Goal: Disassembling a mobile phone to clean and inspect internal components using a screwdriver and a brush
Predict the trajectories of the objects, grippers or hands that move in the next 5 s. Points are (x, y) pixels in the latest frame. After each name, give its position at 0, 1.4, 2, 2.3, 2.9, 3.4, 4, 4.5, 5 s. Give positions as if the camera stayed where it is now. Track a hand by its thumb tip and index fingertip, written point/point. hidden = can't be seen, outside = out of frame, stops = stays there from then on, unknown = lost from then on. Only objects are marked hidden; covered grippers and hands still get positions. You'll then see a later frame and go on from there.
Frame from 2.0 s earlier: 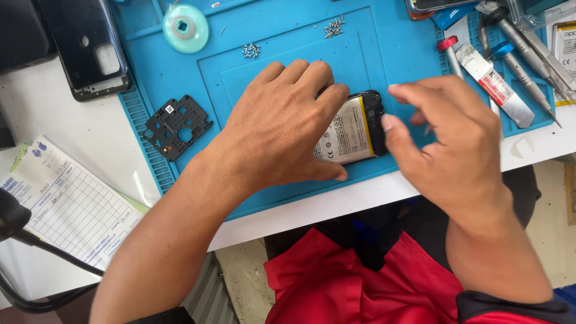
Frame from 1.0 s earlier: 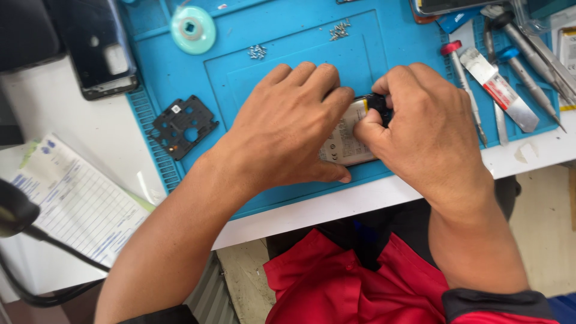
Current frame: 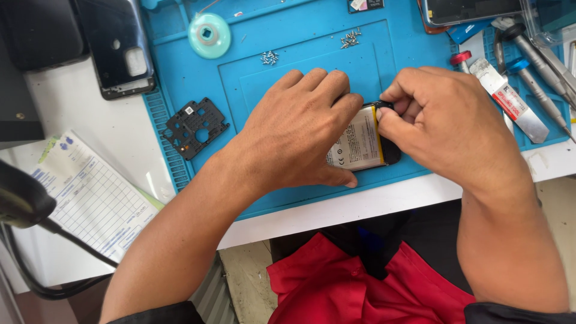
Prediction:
black phone loudspeaker module: (388, 140) hidden hidden hidden hidden hidden hidden (388, 115) (395, 114)
left hand: (349, 184)/(345, 114) (347, 184)/(359, 106) (348, 185)/(349, 110) (349, 184)/(347, 112) (351, 183)/(349, 112) (349, 181)/(351, 111) (349, 184)/(353, 108) (349, 183)/(346, 112) (347, 184)/(353, 107)
right hand: (387, 114)/(391, 112) (367, 113)/(376, 105) (367, 103)/(376, 108) (373, 102)/(376, 109) (367, 99)/(375, 111) (370, 103)/(374, 113) (375, 112)/(383, 114) (386, 109)/(392, 107) (389, 110)/(393, 106)

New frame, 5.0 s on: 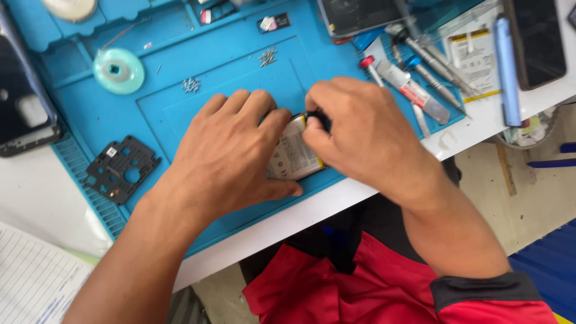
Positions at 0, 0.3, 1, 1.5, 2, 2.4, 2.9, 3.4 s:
black phone loudspeaker module: (320, 121) (321, 144) (327, 145) (375, 141) (367, 142) (374, 143) (372, 129) (355, 141)
left hand: (294, 194)/(283, 121) (297, 192)/(277, 129) (295, 189)/(273, 131) (297, 191)/(275, 127) (299, 191)/(280, 118) (302, 191)/(282, 117) (300, 192)/(283, 117) (316, 178)/(306, 93)
right hand: (314, 119)/(317, 114) (316, 118)/(312, 114) (330, 129)/(332, 121) (402, 158)/(409, 146) (372, 164)/(381, 173) (379, 169)/(390, 174) (374, 171)/(383, 163) (364, 182)/(368, 174)

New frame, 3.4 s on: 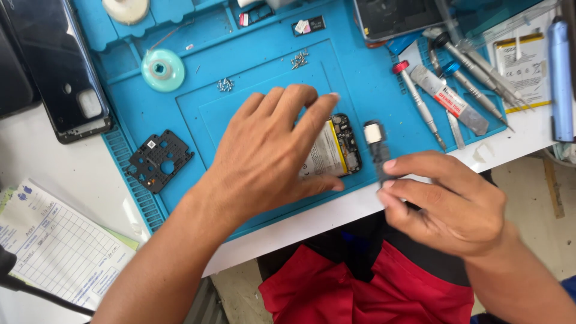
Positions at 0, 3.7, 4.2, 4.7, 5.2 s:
black phone loudspeaker module: (378, 152) (295, 102) (301, 104) (305, 109) (313, 117)
yellow toothbrush: hidden hidden hidden (489, 65) (397, 153)
left hand: (337, 186)/(332, 103) (306, 126)/(316, 118) (313, 128)/(320, 121) (321, 133)/(330, 117) (327, 142)/(338, 128)

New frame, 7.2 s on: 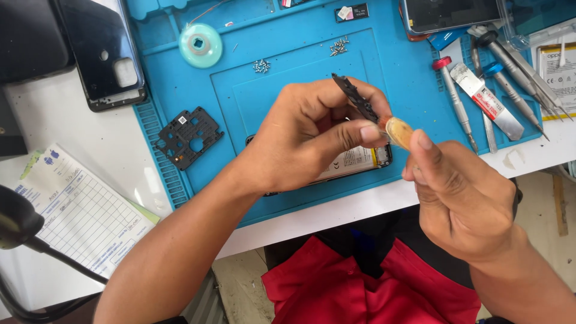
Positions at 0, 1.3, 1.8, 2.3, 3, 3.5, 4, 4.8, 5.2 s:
black phone loudspeaker module: (359, 102) (375, 131) (369, 122) (375, 138) (376, 137) (377, 129) (376, 108) (396, 112) (399, 117)
yellow toothbrush: (410, 144) (429, 168) (434, 168) (462, 190) (436, 168) (453, 168) (492, 165) (457, 173) (433, 172)
left hand: (380, 133)/(387, 123) (387, 159)/(395, 158) (385, 151)/(393, 145) (391, 164)/(408, 157) (393, 160)/(405, 160) (391, 156)/(405, 145) (385, 143)/(399, 126) (384, 146)/(416, 100) (384, 151)/(419, 103)
right hand: (422, 167)/(426, 143) (431, 186)/(443, 166) (441, 186)/(451, 166) (463, 198)/(474, 180) (447, 187)/(452, 163) (463, 189)/(461, 163) (488, 183)/(505, 137) (457, 183)/(467, 146) (451, 173)/(452, 148)

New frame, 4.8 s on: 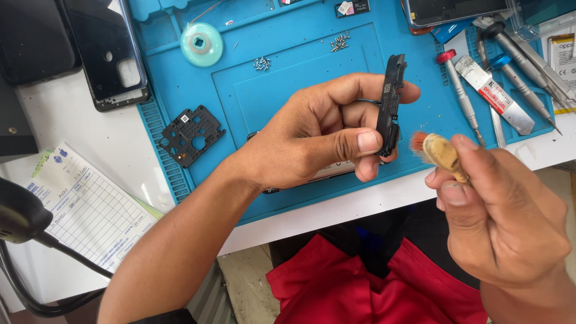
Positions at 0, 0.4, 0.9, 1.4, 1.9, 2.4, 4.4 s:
black phone loudspeaker module: (391, 105) (393, 111) (396, 112) (400, 128) (401, 130) (402, 129) hidden
yellow toothbrush: (455, 167) (431, 167) (461, 160) (480, 151) (444, 152) (419, 179) (501, 200)
left hand: (378, 141)/(412, 93) (378, 145)/(415, 97) (381, 145)/(419, 92) (378, 156)/(419, 101) (381, 158)/(421, 103) (381, 160)/(418, 106) unknown
right hand: (456, 178)/(465, 140) (450, 168)/(450, 142) (456, 171)/(467, 134) (473, 159)/(488, 119) (450, 170)/(456, 139) (431, 187)/(436, 159) (507, 223)/(511, 186)

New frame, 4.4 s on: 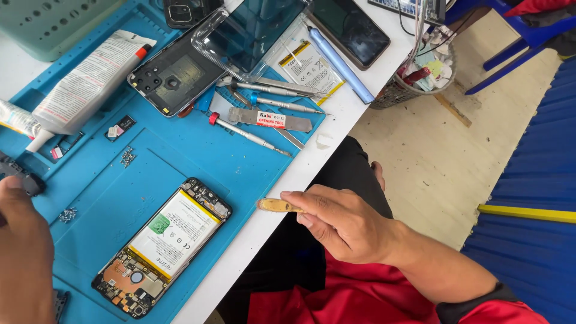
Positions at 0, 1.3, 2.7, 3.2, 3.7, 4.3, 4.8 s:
yellow toothbrush: (290, 207) (291, 191) (210, 183) (163, 222) (157, 210) (193, 168) (198, 169)
right hand: (305, 219)/(288, 193) (291, 202)/(283, 165) (206, 190)/(190, 144) (171, 238)/(136, 199) (168, 227)/(134, 188) (199, 177)/(176, 156) (206, 178)/(181, 159)

